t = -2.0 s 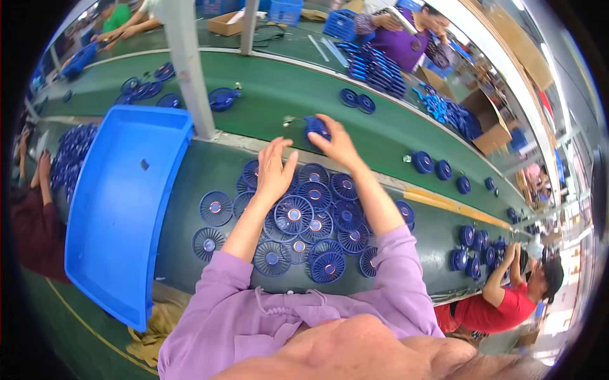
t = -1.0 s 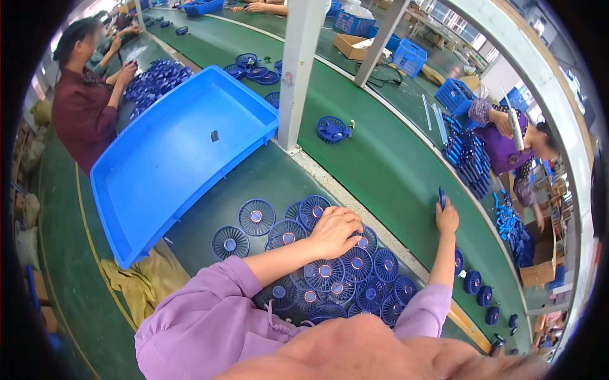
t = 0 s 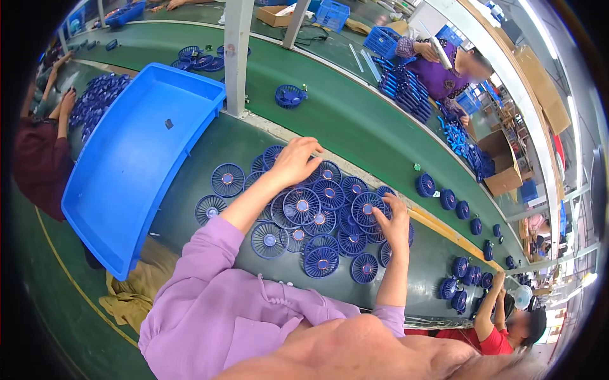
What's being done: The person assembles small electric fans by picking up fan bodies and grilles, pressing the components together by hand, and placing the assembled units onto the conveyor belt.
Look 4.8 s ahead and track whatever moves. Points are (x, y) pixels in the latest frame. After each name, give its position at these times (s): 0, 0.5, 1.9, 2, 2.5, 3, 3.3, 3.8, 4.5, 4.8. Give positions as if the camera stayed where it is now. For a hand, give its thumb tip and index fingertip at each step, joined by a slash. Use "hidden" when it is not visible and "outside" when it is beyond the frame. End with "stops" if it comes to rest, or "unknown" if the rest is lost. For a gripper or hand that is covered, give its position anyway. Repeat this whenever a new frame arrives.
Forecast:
pair of blue fan grilles: (368, 209) (373, 218) (333, 169) (334, 169) (362, 147) (446, 198) stops
blue fan body with circuit board: (289, 96) (305, 102) (326, 170) (328, 169) (362, 148) (445, 198) stops
blue fan body with circuit board: (213, 73) (213, 73) (213, 73) (213, 73) (213, 73) (284, 112) (293, 107) (332, 169) (344, 158) (384, 154)
round blue fan grille: hidden hidden hidden hidden (388, 199) (384, 196) (385, 179) (332, 169) (344, 159) (384, 153)
left hand: (318, 160)/(319, 150) (302, 98)/(297, 82) (321, 147)/(329, 140) (324, 151)/(329, 139) (328, 142)/(326, 132) (282, 103)/(289, 103) (278, 99)/(276, 90) (312, 141)/(328, 148) (318, 156)/(318, 147) (286, 105)/(289, 93)
right hand: (374, 210)/(385, 199) (383, 215)/(385, 208) (333, 186)/(342, 151) (333, 186)/(343, 151) (353, 148)/(367, 136) (372, 201)/(389, 186) (368, 183)/(388, 166) (311, 179)/(332, 147) (325, 164)/(333, 145) (365, 152)/(385, 141)

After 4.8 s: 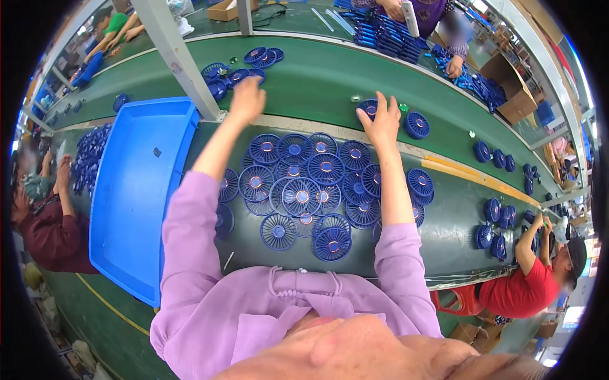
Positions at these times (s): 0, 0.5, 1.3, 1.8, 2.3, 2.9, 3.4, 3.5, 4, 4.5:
blue fan body with circuit board: (369, 111) (406, 121) stops
round blue fan grille: (370, 109) (407, 119) stops
blue fan body with circuit board: (216, 90) (222, 84) (308, 139) (293, 155) (304, 128) (391, 99) stops
round blue fan grille: (295, 149) (293, 155) (325, 138) (306, 147) (313, 126) (392, 97) stops
blue fan body with circuit board: (215, 72) (215, 72) (215, 72) (215, 72) (215, 72) (267, 82) (284, 93) (296, 101) (310, 148) (322, 138)
round blue fan grille: hidden hidden hidden hidden hidden (319, 149) (329, 149) (334, 138) (314, 148) (325, 137)
left hand: (264, 91)/(263, 78) (234, 79)/(231, 76) (304, 116)/(312, 115) (290, 127)/(309, 123) (314, 131)/(303, 117) (268, 75)/(259, 64) (279, 83)/(274, 80) (289, 88)/(286, 86) (292, 126)/(309, 125) (318, 141)/(313, 122)
right hand: (359, 112)/(377, 95) (298, 170)/(293, 147) (328, 138)/(337, 114) (296, 168)/(309, 122) (327, 133)/(315, 118) (330, 169)/(333, 135) (325, 165)/(337, 129) (324, 154)/(345, 116) (300, 164)/(320, 124) (332, 137)/(317, 124)

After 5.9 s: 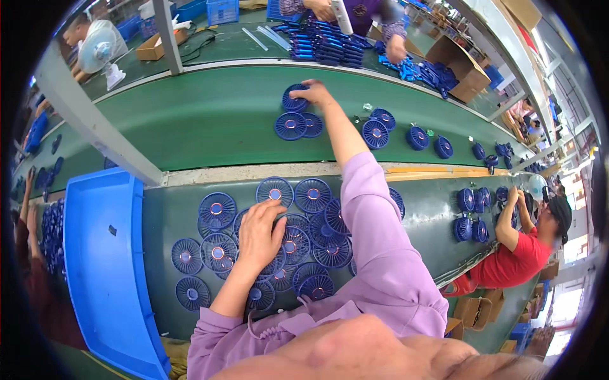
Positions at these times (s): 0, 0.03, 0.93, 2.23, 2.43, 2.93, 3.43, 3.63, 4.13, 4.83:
small stack of blue fan grilles: (296, 98) (297, 96) (292, 139) hidden hidden hidden hidden hidden hidden hidden
overlapping blue fan grilles: (297, 125) (297, 125) (303, 157) hidden hidden hidden hidden hidden hidden hidden
round blue fan grille: hidden hidden hidden (224, 218) (247, 193) (248, 198) (247, 206) (251, 206) (247, 211) (247, 217)
blue fan body with circuit board: hidden hidden hidden hidden hidden (162, 150) (162, 150) (169, 146) (190, 147) (238, 207)
left hand: (285, 221)/(283, 211) (286, 220)/(284, 210) (281, 216)/(279, 206) (216, 180)/(216, 182) (223, 182)/(216, 182) (229, 199)/(223, 189) (213, 189)/(201, 175) (194, 148)/(187, 138) (175, 136)/(173, 134) (220, 170)/(236, 165)
right hand: (290, 94)/(304, 80) (293, 91)/(304, 79) (291, 137)/(302, 129) (232, 182)/(231, 180) (259, 163)/(254, 160) (264, 171)/(255, 168) (260, 178)/(255, 178) (260, 178)/(255, 179) (256, 182)/(252, 182) (257, 182)/(256, 158)

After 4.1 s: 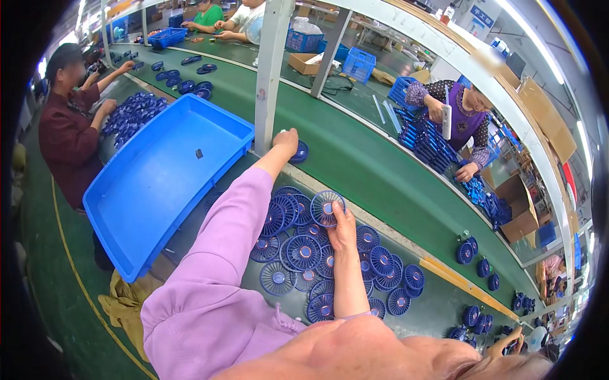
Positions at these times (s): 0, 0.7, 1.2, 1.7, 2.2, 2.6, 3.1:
round blue fan grille: (327, 209) (334, 205) (331, 200) (335, 192) (396, 219) stops
blue fan body with circuit board: (296, 152) (322, 203) (327, 200) (329, 191) (393, 220) stops
left hand: (291, 137)/(290, 135) (321, 176)/(333, 180) (330, 187)/(332, 173) (335, 192)/(329, 175) (344, 242)/(345, 226) stops
right hand: (335, 202)/(331, 202) (341, 199)/(351, 184) (339, 210)/(342, 180) (340, 196)/(350, 182) (359, 222)/(367, 213) (357, 227)/(366, 216) (362, 221)/(372, 219)

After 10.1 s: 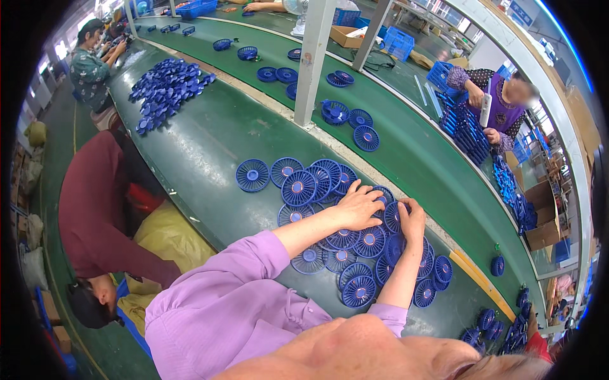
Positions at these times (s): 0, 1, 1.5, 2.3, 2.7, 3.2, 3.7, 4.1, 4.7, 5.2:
blue fan body with circuit board: (334, 112) (346, 120) (361, 135) (382, 189) (395, 185) (396, 184) (402, 178) (449, 208) stops
round blue fan grille: (397, 217) (395, 215) (402, 205) (389, 192) (399, 187) (401, 186) (406, 179) (451, 208) stops
round blue fan grille: (366, 138) (366, 138) (366, 138) (366, 138) (366, 138) (366, 138) (366, 138) (366, 138) (427, 159) (390, 134)
round blue fan grille: (360, 120) (360, 120) (360, 120) (360, 120) (360, 120) (360, 120) (360, 120) (360, 120) (360, 120) (390, 138)
left hand: (377, 224)/(381, 208) (348, 123)/(337, 114) (350, 122)/(344, 120) (380, 163)/(394, 169) (398, 193)/(397, 169) (393, 184)/(393, 160) (394, 183)/(391, 162) (391, 195)/(394, 185) (391, 193)/(393, 183) (391, 189)/(394, 181)
right hand: (400, 204)/(402, 201) (398, 204)/(402, 200) (406, 198)/(411, 186) (372, 207)/(401, 170) (411, 200)/(390, 178) (402, 203)/(403, 171) (402, 186)/(415, 174) (429, 193)/(449, 183) (422, 170)/(440, 163) (389, 146)/(404, 138)

